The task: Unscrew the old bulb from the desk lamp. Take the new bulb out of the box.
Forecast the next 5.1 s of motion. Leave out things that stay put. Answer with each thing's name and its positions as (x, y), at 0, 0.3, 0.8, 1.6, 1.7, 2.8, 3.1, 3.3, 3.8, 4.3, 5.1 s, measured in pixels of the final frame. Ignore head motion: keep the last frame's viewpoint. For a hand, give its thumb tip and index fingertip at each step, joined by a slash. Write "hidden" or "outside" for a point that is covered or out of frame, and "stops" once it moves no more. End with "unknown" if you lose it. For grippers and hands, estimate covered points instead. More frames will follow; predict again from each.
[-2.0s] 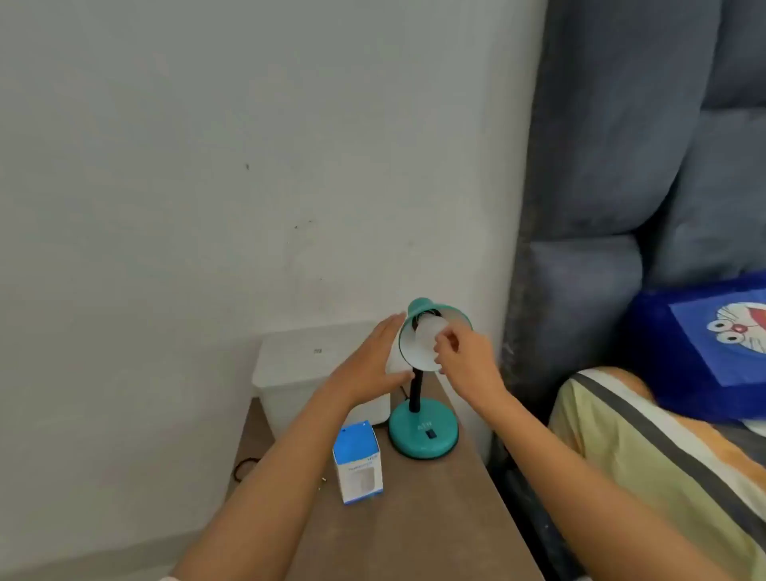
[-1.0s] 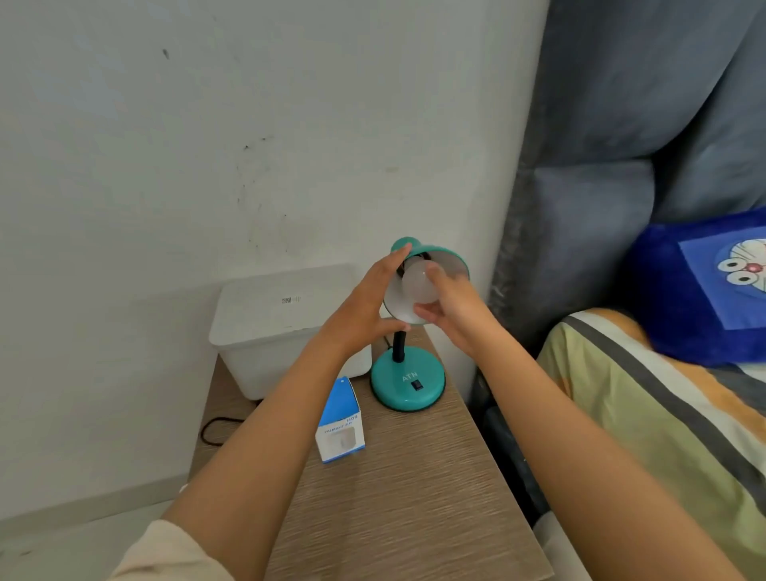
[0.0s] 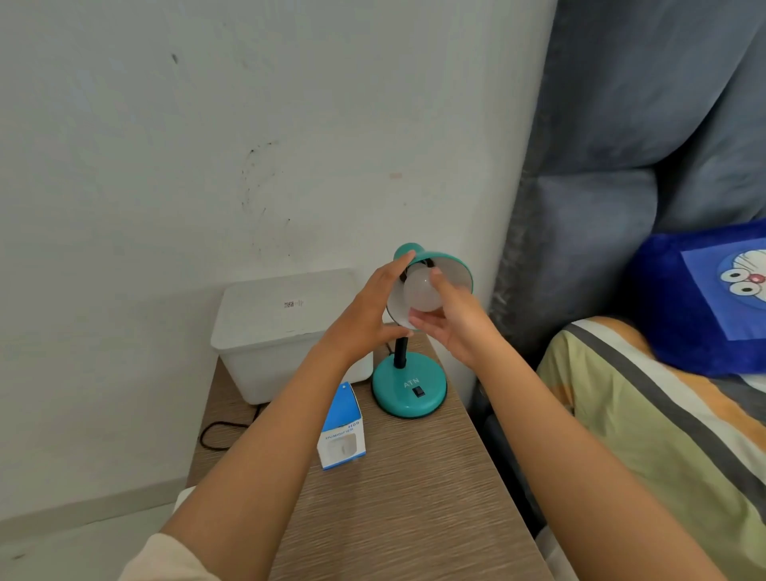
white light bulb: (423, 287) (426, 287) (424, 288) (418, 298) (415, 298) (394, 439) (377, 419) (375, 418) (365, 431) stops
left hand: (414, 329)/(410, 254) (414, 331)/(411, 255) (411, 334)/(410, 255) (414, 328)/(409, 254) (415, 327)/(409, 253) (358, 433)/(328, 399) (352, 436)/(317, 380) (349, 437)/(322, 380) (349, 438)/(322, 380) (347, 437)/(317, 378) (345, 436)/(300, 365)
right hand: (427, 271)/(427, 283) (428, 266)/(426, 276) (415, 270)/(430, 271) (418, 276)/(420, 285) (417, 274)/(418, 284) (384, 437)/(398, 422) (364, 420)/(386, 404) (363, 418)/(386, 403) (331, 417)/(323, 394) (331, 417)/(325, 395) (349, 350)/(352, 338)

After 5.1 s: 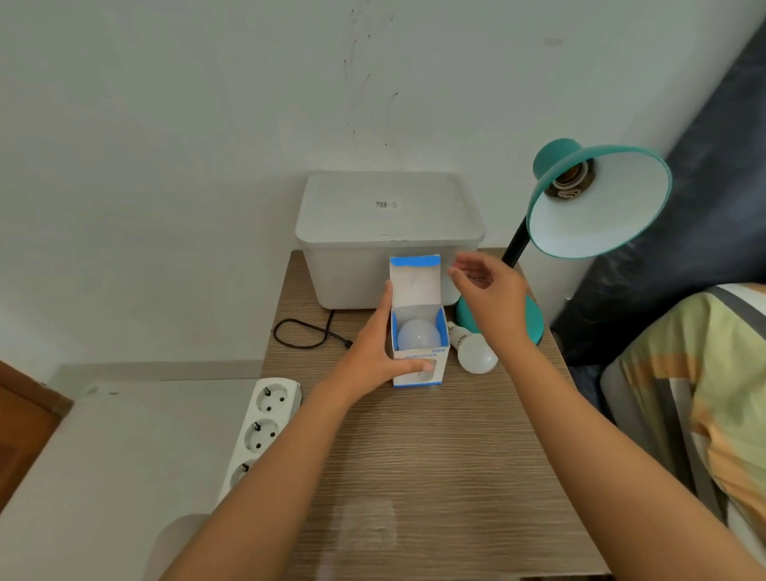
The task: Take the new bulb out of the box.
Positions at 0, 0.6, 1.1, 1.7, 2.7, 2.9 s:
white light bulb: (418, 335) (417, 337) (420, 335) (427, 330) (474, 307) (474, 308)
right hand: (453, 268)/(457, 255) (411, 341)/(419, 332) (406, 341)/(403, 308) (409, 336)/(417, 304) (452, 296)/(461, 293) (448, 299)/(457, 291)

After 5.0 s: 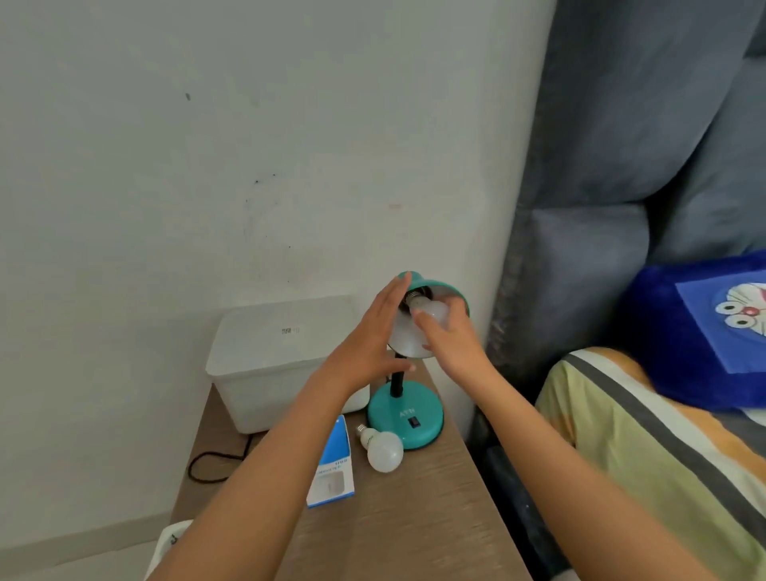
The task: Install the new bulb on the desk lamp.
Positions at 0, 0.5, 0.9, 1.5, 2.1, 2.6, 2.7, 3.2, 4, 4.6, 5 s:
left hand: (416, 365)/(412, 276) (415, 356)/(410, 279) (411, 358)/(404, 281) (412, 359)/(403, 282) (411, 360)/(404, 282) (410, 360)/(402, 284) (409, 362)/(403, 284) (411, 360)/(402, 284) (409, 361)/(401, 284) (410, 362)/(404, 281) (389, 357)/(394, 280)
right hand: (412, 308)/(430, 293) (407, 320)/(426, 288) (406, 312)/(431, 302) (403, 314)/(434, 306) (407, 308)/(436, 301) (412, 307)/(423, 312) (404, 314)/(436, 299) (407, 310)/(433, 300) (408, 304)/(432, 300) (406, 306)/(436, 295) (423, 328)/(435, 312)

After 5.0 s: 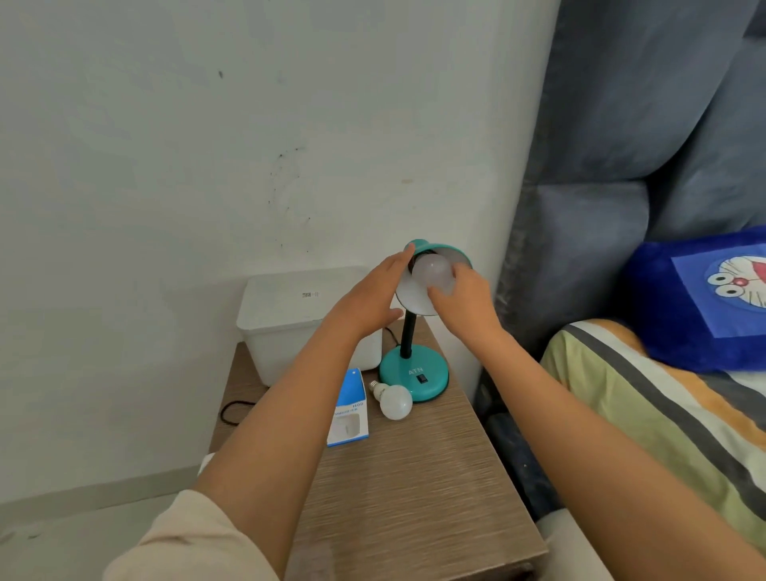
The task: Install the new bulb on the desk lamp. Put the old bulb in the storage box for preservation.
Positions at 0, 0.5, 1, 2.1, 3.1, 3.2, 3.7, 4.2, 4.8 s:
white storage box lid: (308, 296) (308, 296) (308, 296) (310, 285) (324, 416) (336, 460) (362, 515) (363, 508) (368, 516)
left hand: (402, 311)/(408, 243) (342, 312)/(328, 300) (263, 298)/(254, 303) (254, 292)/(247, 281) (230, 455)/(216, 426) (244, 504)/(216, 471) (281, 556)/(253, 529) (291, 546)/(263, 517) (283, 345)/(253, 337)
right hand: (433, 285)/(444, 272) (371, 324)/(375, 309) (356, 288)/(370, 283) (370, 281)/(377, 269) (413, 421)/(426, 388) (431, 477)/(444, 438) (443, 525)/(448, 491) (438, 513)/(446, 480) (393, 396)/(404, 374)

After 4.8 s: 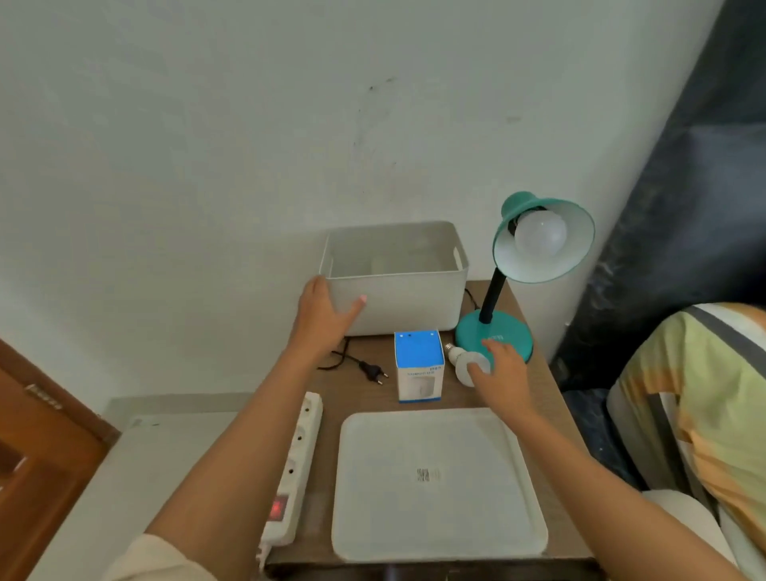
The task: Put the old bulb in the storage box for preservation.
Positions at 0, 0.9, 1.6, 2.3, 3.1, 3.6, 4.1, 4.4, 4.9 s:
white light bulb: (469, 367) (446, 291) (395, 257) (407, 243) (411, 254) (411, 254) (411, 254) (411, 254) hidden
white storage box lid: (433, 479) (433, 479) (433, 479) (433, 479) (433, 479) (429, 468) (432, 451) (408, 354) (388, 257)
left hand: (365, 300)/(334, 287) (378, 271)/(332, 256) (372, 277)/(335, 255) (373, 272)/(322, 248) (379, 415)/(350, 392) (371, 488)/(337, 457) (369, 469)/(334, 433) (340, 370)/(322, 355) (335, 256)/(318, 248)
right hand: (472, 364)/(485, 342) (434, 294)/(447, 273) (390, 265)/(394, 250) (413, 245)/(416, 227) (490, 402)/(495, 397) (506, 488)/(517, 458) (521, 479)/(542, 443) (501, 368)/(507, 349) (448, 249)/(463, 234)

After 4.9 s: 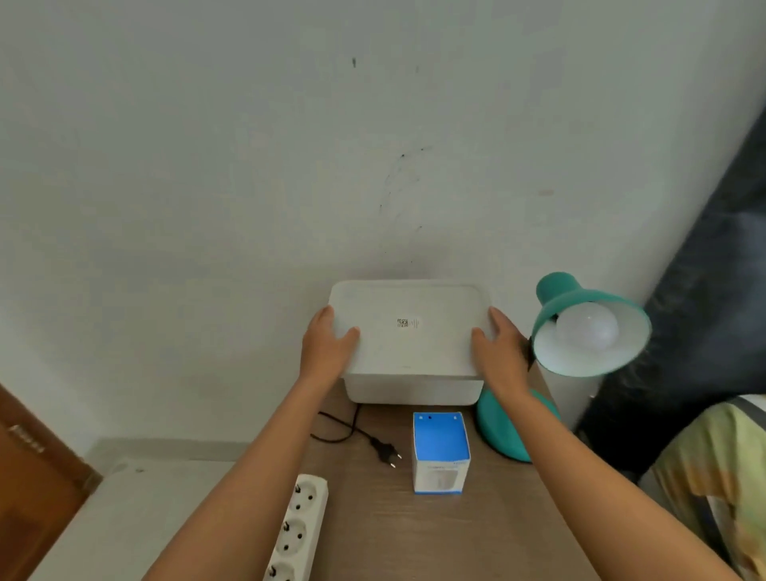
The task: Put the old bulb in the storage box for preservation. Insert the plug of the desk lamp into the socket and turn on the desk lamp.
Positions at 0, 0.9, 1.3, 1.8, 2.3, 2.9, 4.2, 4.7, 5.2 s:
black plug with cord: (385, 452) (385, 452) (385, 452) (385, 452) (385, 452) (373, 442) (300, 494) (301, 499) hidden
left hand: (354, 326)/(336, 313) (362, 310)/(352, 312) (365, 307)/(352, 305) (363, 310)/(351, 313) (329, 362)/(319, 357) (322, 515)/(280, 473) (322, 515)/(290, 479) (324, 518)/(294, 480) (381, 398)/(364, 397)
right hand: (478, 328)/(493, 309) (474, 309)/(483, 293) (479, 315)/(488, 312) (475, 315)/(483, 303) (413, 358)/(416, 334) (371, 451)/(368, 431) (303, 488)/(297, 478) (302, 493)/(297, 491) (458, 414)/(462, 412)

